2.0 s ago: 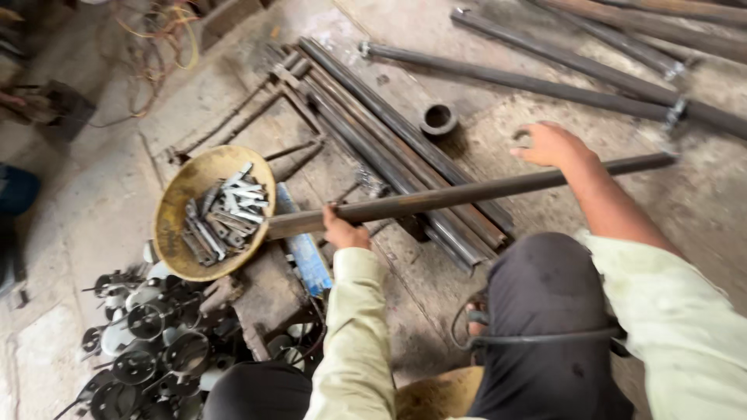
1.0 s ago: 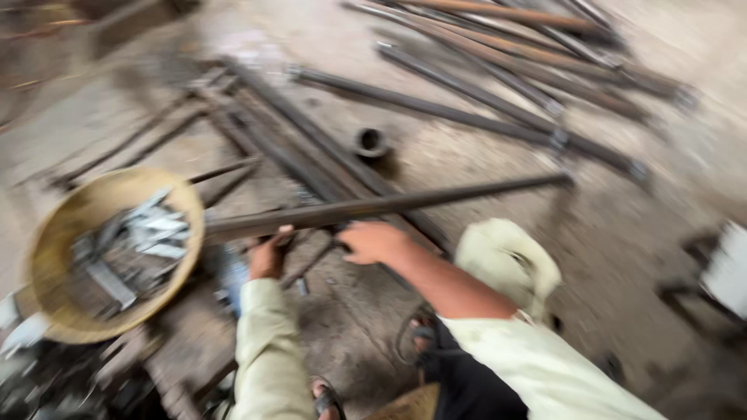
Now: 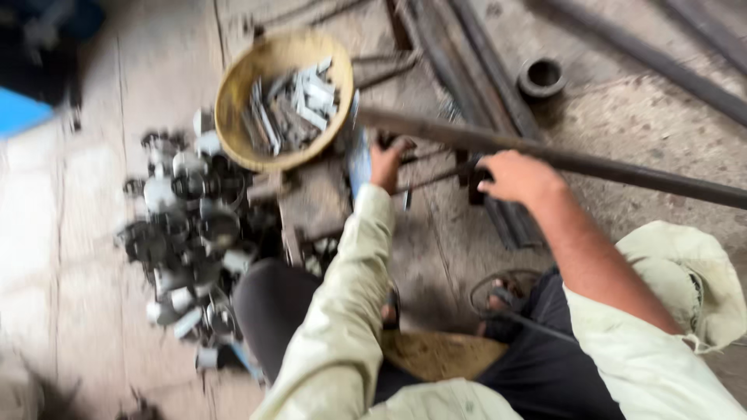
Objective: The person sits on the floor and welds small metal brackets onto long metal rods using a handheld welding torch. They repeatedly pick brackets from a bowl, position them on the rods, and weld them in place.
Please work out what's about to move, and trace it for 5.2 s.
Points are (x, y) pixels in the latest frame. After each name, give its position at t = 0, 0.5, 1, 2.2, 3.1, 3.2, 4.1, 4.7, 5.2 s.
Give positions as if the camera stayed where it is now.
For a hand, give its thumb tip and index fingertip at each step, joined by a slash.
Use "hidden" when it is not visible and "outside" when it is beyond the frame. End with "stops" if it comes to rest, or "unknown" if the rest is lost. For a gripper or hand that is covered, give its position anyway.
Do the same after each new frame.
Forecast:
red and black welding electrode holder: hidden hidden hidden hidden (746, 283) outside (483, 186) (480, 188) (466, 188)
small flat silver bracket: hidden hidden hidden (332, 107) (391, 114) (390, 113) (384, 102) stops
left hand: (400, 145)/(389, 137) (319, 117)/(300, 112) (331, 116)/(313, 117) (318, 124)/(311, 116) (382, 129)/(388, 136) (382, 127)/(388, 135) (380, 120)/(383, 127) (374, 123)/(374, 129) (379, 124)/(378, 130)
right hand: (479, 190)/(479, 170) (477, 183)/(478, 164) (470, 184)/(471, 167) (668, 369)/(670, 372) outside/(737, 233) outside (449, 214)/(493, 179) (448, 215)/(491, 181) (433, 218)/(479, 183)

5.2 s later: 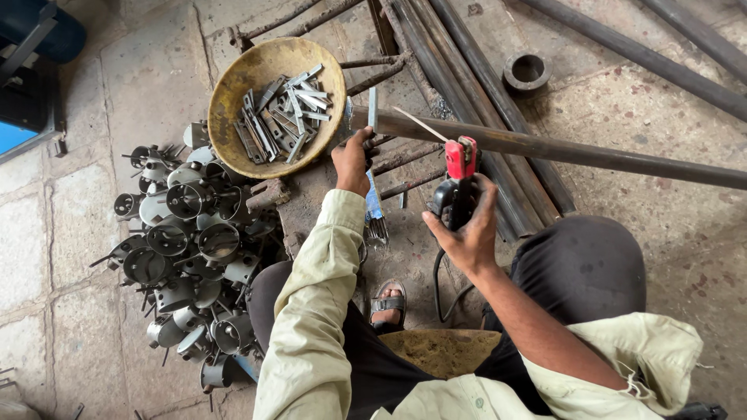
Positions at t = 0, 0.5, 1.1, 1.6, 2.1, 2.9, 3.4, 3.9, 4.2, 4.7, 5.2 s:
small flat silver bracket: (372, 108) (358, 89) (369, 107) (377, 107) (377, 109) stops
left hand: (368, 129)/(367, 134) (350, 114)/(354, 114) (356, 129)/(354, 130) (371, 128)/(372, 133) stops
right hand: (428, 216)/(470, 179) (426, 208)/(468, 169) (424, 212)/(468, 170) (428, 212)/(472, 169) (420, 212)/(463, 169) (420, 213)/(463, 172) (419, 212)/(461, 170) (421, 211)/(465, 170) (420, 211)/(461, 169) (419, 210)/(458, 167) (420, 208)/(458, 163)

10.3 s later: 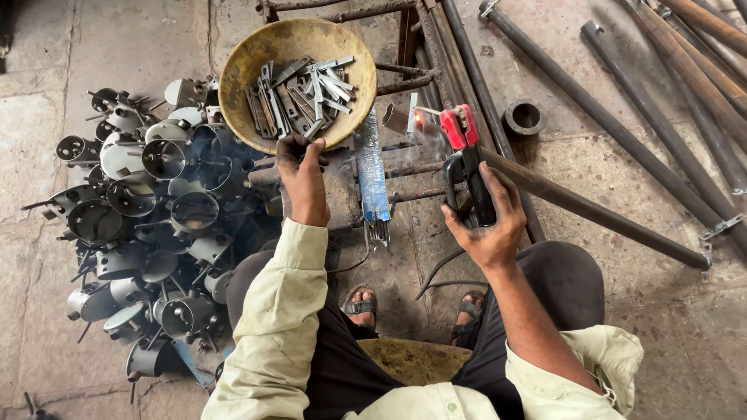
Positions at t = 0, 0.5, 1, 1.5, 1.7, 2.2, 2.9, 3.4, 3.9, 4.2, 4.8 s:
left hand: (319, 141)/(306, 144) (326, 141)/(313, 142) stops

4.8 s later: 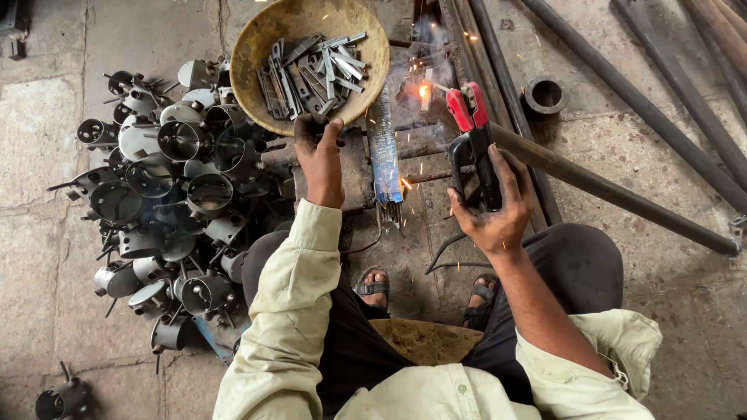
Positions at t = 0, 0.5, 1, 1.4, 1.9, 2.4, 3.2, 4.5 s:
long dark rusty metal pipe: (567, 171) (567, 171) (567, 171) (567, 171) (567, 171) (538, 175) (551, 194) outside
red and black welding electrode holder: (476, 140) (473, 140) (472, 141) (581, 126) (648, 364) outside hidden hidden
small flat silver bracket: (426, 90) (426, 90) (426, 90) (426, 90) (426, 90) (389, 89) (441, 133) hidden
left hand: (337, 121)/(324, 123) (339, 122)/(327, 123) (339, 122)/(328, 125) (346, 121)/(334, 125) (462, 187)/(453, 182) (456, 118)/(438, 123) (476, 161)/(449, 159) (422, 243)/(422, 216)
right hand: (452, 190)/(493, 149) (451, 190)/(490, 147) (451, 192)/(488, 150) (536, 180)/(583, 143) (669, 343)/(651, 330) (666, 356)/(670, 360) (556, 219)/(550, 188) (561, 156)/(569, 145)

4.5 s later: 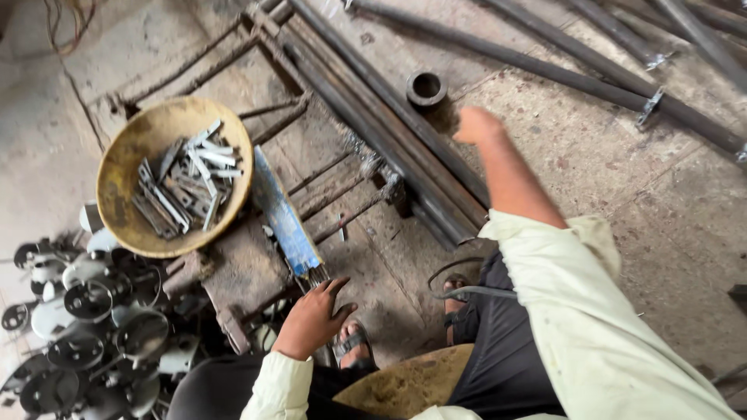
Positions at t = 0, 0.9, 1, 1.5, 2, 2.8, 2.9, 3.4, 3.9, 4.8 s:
long gray metal pipe: (368, 128) (362, 125) (371, 125) (448, 108) (395, 226) (326, 127) (331, 132) (311, 149) (296, 130) (296, 145)
left hand: (354, 308)/(346, 279) (367, 309)/(356, 287) (368, 309)/(356, 288) (369, 292)/(358, 278) (373, 282)/(366, 260) (367, 284)/(359, 265) (363, 282)/(356, 270) (352, 277)/(343, 267) (355, 283)/(348, 262) (354, 279)/(351, 254)
right hand: (459, 137)/(463, 122) (433, 215)/(444, 181) (437, 205)/(451, 176) (533, 144)/(536, 118) (506, 298)/(519, 230) (395, 266)/(413, 226) (398, 266)/(411, 230) (373, 238)/(390, 208) (365, 233)/(376, 230) (360, 230)/(363, 243)

